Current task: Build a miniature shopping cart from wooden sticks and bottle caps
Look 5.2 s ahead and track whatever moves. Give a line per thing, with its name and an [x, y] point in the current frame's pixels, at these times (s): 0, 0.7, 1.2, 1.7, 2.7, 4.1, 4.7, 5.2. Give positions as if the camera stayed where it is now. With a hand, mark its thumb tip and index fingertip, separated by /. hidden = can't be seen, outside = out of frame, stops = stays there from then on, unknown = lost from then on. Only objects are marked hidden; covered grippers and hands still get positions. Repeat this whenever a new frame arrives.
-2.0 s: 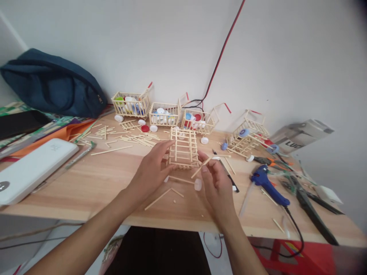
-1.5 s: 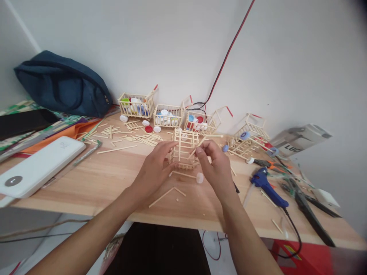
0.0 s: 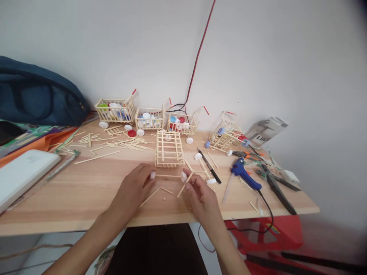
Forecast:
stick axle with two white cap wheels: [168, 176] [174, 157] [174, 152] [171, 168] [169, 180] [169, 180] [162, 180] [162, 182]
angled wooden stick piece: [185, 185] [191, 164] [191, 159] [190, 177] [191, 158] [165, 168] [155, 170] [161, 172]
left hand: [152, 177]/[158, 172] [160, 158]/[160, 151] [159, 157]/[162, 146] [156, 173]/[160, 163] [150, 157]/[150, 156] [162, 175]/[166, 176] [153, 178]/[155, 178] [159, 180]/[160, 179]
right hand: [187, 186]/[187, 189] [194, 166]/[192, 170] [193, 159]/[192, 164] [192, 178]/[191, 179] [192, 158]/[192, 161] [180, 169]/[176, 169] [170, 178]/[167, 179] [168, 181]/[167, 185]

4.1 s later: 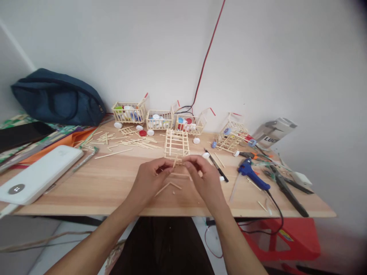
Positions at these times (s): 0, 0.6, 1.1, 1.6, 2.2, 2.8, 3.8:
stick axle with two white cap wheels: [179, 175] [172, 174] [172, 176] [173, 177] [172, 176] [171, 178] [174, 176]
angled wooden stick piece: [175, 163] [165, 165] [170, 168] stops
left hand: [172, 169]/[175, 170] [164, 172]/[165, 172] [169, 174]/[169, 174] [171, 174]/[170, 174] [170, 175]/[169, 173] [169, 174]/[168, 173] [170, 175]/[169, 177]
right hand: [189, 164]/[184, 164] [178, 174]/[176, 174] [177, 176]/[176, 180] stops

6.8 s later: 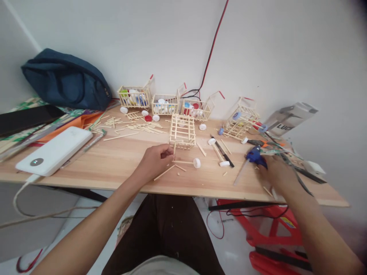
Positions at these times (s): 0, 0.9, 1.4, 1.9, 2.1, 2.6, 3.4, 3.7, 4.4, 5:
angled wooden stick piece: [174, 149] [171, 148] [156, 147] stops
blue hot glue gun: [256, 157] [273, 159] [291, 162] [258, 166] [260, 171] outside outside [335, 191] [210, 173] [202, 170]
clear plastic wrapper with green end: hidden hidden [243, 150] [214, 158] [220, 164] [241, 162] [216, 138] [210, 132] stops
left hand: [174, 158]/[172, 160] [173, 153]/[171, 155] [153, 147]/[150, 153] [185, 158]/[183, 143] [205, 167]/[209, 168] [227, 167]/[230, 169] [224, 119]/[229, 115] [191, 130]/[191, 133] [167, 162]/[171, 154] [151, 148]/[156, 146]

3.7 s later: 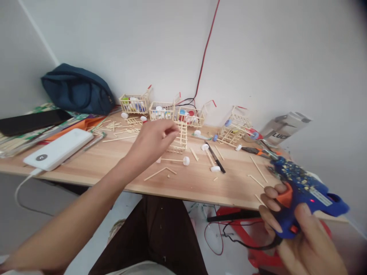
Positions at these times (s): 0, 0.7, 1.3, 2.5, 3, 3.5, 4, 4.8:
angled wooden stick piece: [150, 150] [150, 150] [150, 150] [134, 141] [139, 135] [134, 131] [147, 139] [149, 140]
blue hot glue gun: [304, 195] [196, 176] [191, 174] [187, 174] [192, 168] [193, 167] [181, 163] [181, 165]
left hand: [176, 134]/[177, 137] [159, 164]/[163, 157] [143, 150]/[149, 149] [137, 140]/[134, 140] [142, 138]/[140, 137] [138, 134]/[136, 132] [150, 141]/[148, 141] [153, 144]/[151, 144]
right hand: [291, 200]/[283, 192] [188, 182]/[187, 185] [184, 179]/[183, 186] [182, 179]/[180, 183] [187, 174]/[180, 174] [187, 172]/[181, 175] [174, 170]/[173, 174] [174, 171]/[173, 175]

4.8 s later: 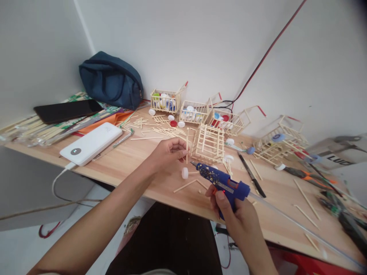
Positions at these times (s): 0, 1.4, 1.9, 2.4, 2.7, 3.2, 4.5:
angled wooden stick piece: [187, 148] [186, 149] [191, 147] [188, 146] [189, 148] [234, 208] [198, 186]
blue hot glue gun: [224, 185] [223, 186] [242, 192] [245, 192] [263, 193] [255, 171] [237, 164]
left hand: [192, 153]/[187, 152] [193, 153]/[187, 151] [194, 151]/[190, 150] [192, 150]/[188, 149] [192, 150]/[188, 149] [240, 213]/[241, 214] [220, 202]/[217, 207]
right hand: [216, 192]/[209, 193] [217, 193]/[212, 194] [235, 198]/[225, 196] [242, 200]/[230, 195] [259, 199]/[242, 194] [264, 181]/[236, 168] [274, 160]/[272, 159]

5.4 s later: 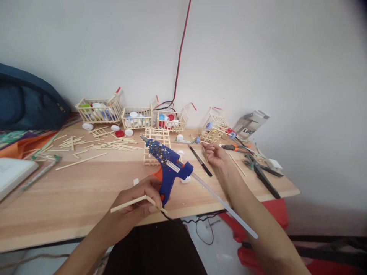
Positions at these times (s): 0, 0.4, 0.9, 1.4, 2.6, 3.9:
angled wooden stick piece: [134, 202] [133, 201] [133, 201] [138, 192] [126, 159] [129, 166]
blue hot glue gun: [168, 163] [168, 163] [168, 161] [170, 161] [182, 187] [167, 198]
short wooden stick: [207, 144] [205, 152] [205, 151] [202, 156] stops
left hand: [158, 205]/[157, 213] [158, 204]/[159, 212] [158, 204]/[159, 210] [159, 205]/[159, 210] [129, 162]/[129, 163] [135, 165]/[133, 166]
right hand: [210, 139]/[205, 140] [211, 139]/[206, 139] [211, 139]/[207, 140] [186, 186]/[180, 175] [172, 200]/[170, 197] [160, 213]/[159, 202]

